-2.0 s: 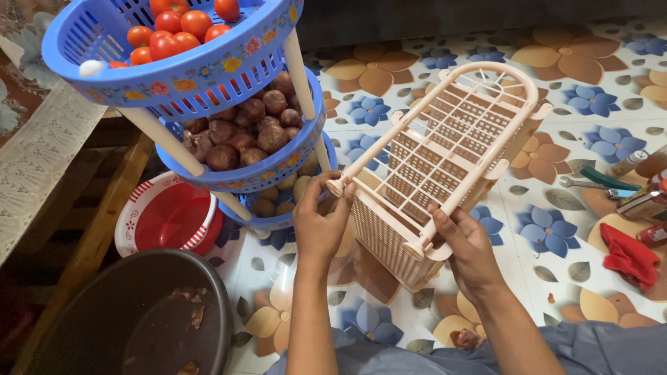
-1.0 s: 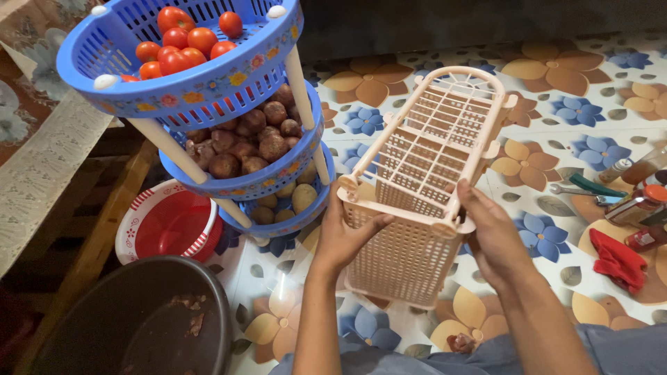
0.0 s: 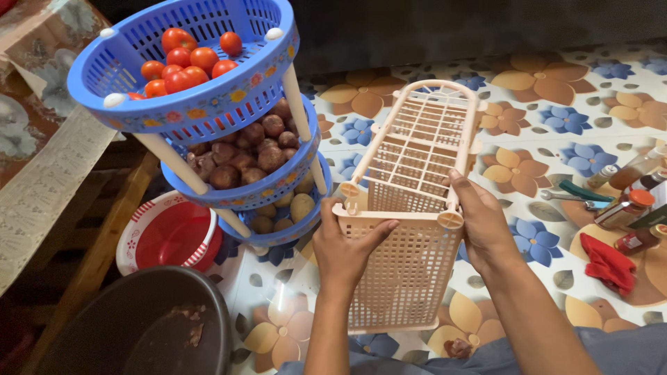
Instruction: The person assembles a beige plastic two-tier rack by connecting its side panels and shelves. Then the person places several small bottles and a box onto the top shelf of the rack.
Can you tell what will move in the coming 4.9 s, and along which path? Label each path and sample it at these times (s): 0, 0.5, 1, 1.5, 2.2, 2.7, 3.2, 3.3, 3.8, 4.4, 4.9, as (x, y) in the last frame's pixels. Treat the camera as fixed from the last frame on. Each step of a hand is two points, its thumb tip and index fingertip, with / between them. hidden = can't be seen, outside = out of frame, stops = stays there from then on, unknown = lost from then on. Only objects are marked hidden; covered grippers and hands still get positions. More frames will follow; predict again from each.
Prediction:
beige plastic rack with perforated shelves: (409, 198) (413, 204) (415, 189) (421, 185) (440, 187) (436, 190) (424, 192) (426, 190) (434, 180) (440, 175) (407, 179)
left hand: (394, 222)/(349, 206) (392, 232)/(359, 206) (380, 243)/(360, 211) (368, 241)/(363, 205) (353, 209)/(335, 183) (366, 201)/(326, 179) (356, 229)/(345, 192) (364, 241)/(354, 195) (395, 241)/(391, 191) (416, 247)/(401, 191) (403, 228)/(398, 203)
right hand: (457, 176)/(436, 180) (447, 191)/(426, 195) (450, 194)/(432, 194) (456, 194)/(438, 197) (433, 211)/(415, 221) (400, 222)/(385, 232) (441, 208)/(427, 220) (449, 204)/(441, 222) (472, 191)/(462, 203) (414, 223)/(411, 203) (412, 236)/(403, 222)

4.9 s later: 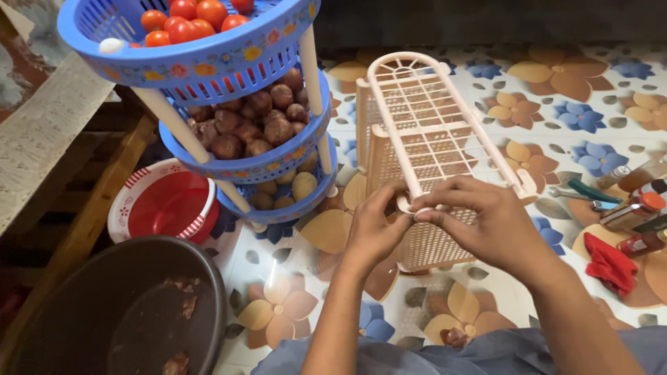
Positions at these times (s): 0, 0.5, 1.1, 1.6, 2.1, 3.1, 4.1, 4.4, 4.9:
beige plastic rack with perforated shelves: (427, 158) (423, 154) (433, 149) (432, 146) (427, 152) (430, 156) (419, 156) (419, 154) (417, 147)
left hand: (416, 210)/(414, 183) (417, 211)/(399, 178) (424, 219)/(419, 182) (418, 217)/(421, 201) (423, 223)/(421, 204) (423, 217)/(415, 207) (422, 224)/(422, 197) (420, 223)/(423, 199) (422, 216)/(438, 182)
right hand: (429, 217)/(420, 202) (427, 222)/(438, 207) (436, 229)/(459, 206) (432, 225)/(443, 205) (429, 229)/(441, 207) (426, 228)/(445, 202) (441, 218)/(449, 203) (439, 231)/(441, 207) (430, 236)/(437, 208)

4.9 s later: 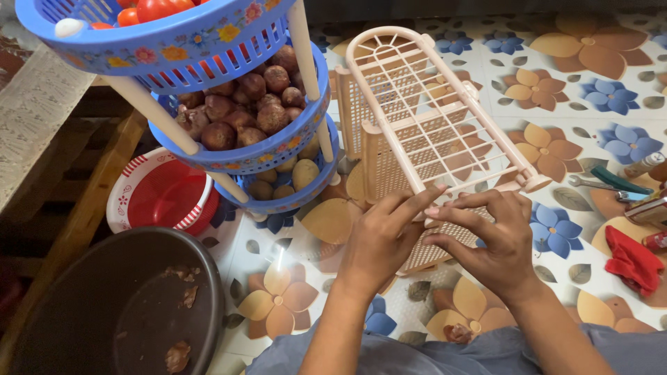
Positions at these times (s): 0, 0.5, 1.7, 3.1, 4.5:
beige plastic rack with perforated shelves: (419, 144) (418, 136) (425, 145) (430, 151) (451, 151)
left hand: (422, 222)/(441, 186) (414, 207)/(431, 176) (420, 223)/(426, 178) (387, 215)/(406, 186) (445, 210)/(435, 157)
right hand: (431, 242)/(439, 213) (422, 224)/(433, 202) (417, 228)/(436, 209) (526, 174)/(498, 163) (481, 218)/(474, 196)

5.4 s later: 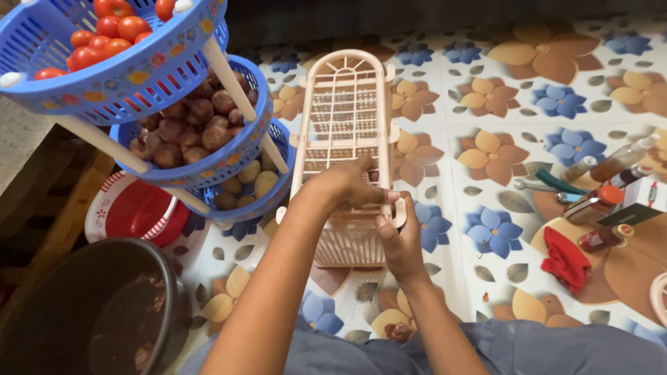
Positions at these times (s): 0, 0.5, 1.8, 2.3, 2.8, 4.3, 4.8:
beige plastic rack with perforated shelves: (346, 158) (341, 166) (370, 192) (403, 174) (414, 195) (450, 218) (431, 211)
beige arched grid side panel: (660, 299) (660, 299) (660, 299) (660, 299) (660, 299) outside outside
left hand: (395, 198)/(372, 170) (390, 207)/(370, 175) (350, 193)/(347, 191) (315, 208)/(328, 211) (338, 235)/(346, 235) (626, 234)/(613, 225) (494, 230)/(466, 210)
right hand: (380, 219)/(382, 203) (375, 230)/(380, 211) (429, 230)/(449, 207) (527, 232)/(496, 207) (426, 239)/(448, 216) (634, 307)/(660, 301) outside

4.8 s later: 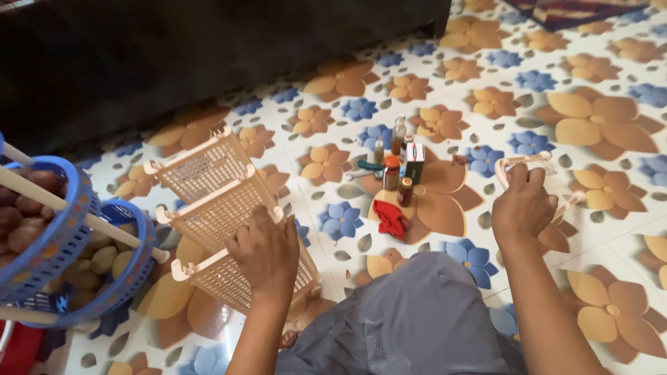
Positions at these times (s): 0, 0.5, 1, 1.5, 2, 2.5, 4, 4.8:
beige plastic rack with perforated shelves: (227, 221) (252, 208) (224, 240) (207, 245) (230, 241) (230, 241) (251, 230) (248, 229)
beige arched grid side panel: (537, 185) (524, 128) (391, 128) (369, 114) (210, 189) (215, 196) (230, 204) (229, 201)
left hand: (292, 217)/(263, 210) (269, 220)/(249, 231) (169, 263)/(154, 259) (99, 258)/(104, 252) (103, 225)/(99, 228) (103, 225)/(91, 235) (253, 138)/(250, 156) (251, 134)/(255, 149)
right hand: (513, 187)/(513, 178) (526, 140)/(530, 130) (452, 45)/(484, 36) (400, 72)/(404, 69) (290, 117)/(287, 107) (279, 128)/(281, 127) (269, 131)/(273, 132) (265, 126)/(274, 128)

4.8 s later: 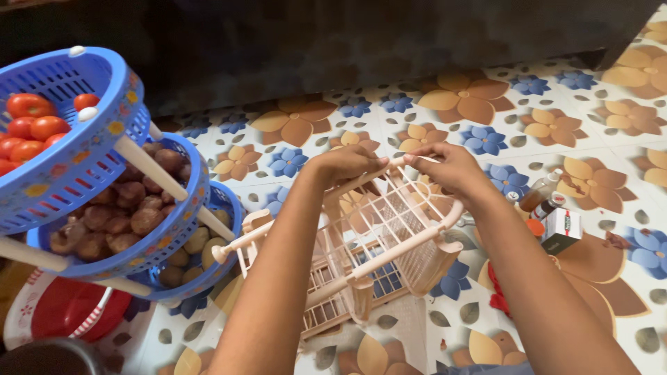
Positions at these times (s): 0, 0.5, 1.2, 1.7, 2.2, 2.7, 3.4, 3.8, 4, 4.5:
beige plastic rack with perforated shelves: (352, 260) (352, 259) (353, 258) (353, 257) (348, 260) (348, 268) (346, 267) (340, 284) (341, 284) (340, 277)
beige arched grid side panel: (347, 232) (347, 229) (346, 227) (347, 227) (347, 237) (346, 241) (343, 234) (334, 247) (338, 241) (335, 238)
left hand: (387, 162)/(382, 176) (395, 158)/(373, 149) (403, 156)/(398, 172) (402, 159)/(393, 164) (434, 256)/(438, 218) (438, 243)/(434, 230) (429, 243)/(430, 216) (351, 293)/(335, 257) (325, 297)/(319, 269) (300, 294)/(307, 268)
right hand: (408, 158)/(413, 159) (413, 157)/(416, 159) (416, 159)/(418, 161) (420, 161)/(418, 164) (458, 190)/(443, 198) (459, 203)/(441, 206) (452, 206)/(438, 204) (412, 240)/(425, 239) (377, 260)/(382, 271) (350, 263)/(343, 266)

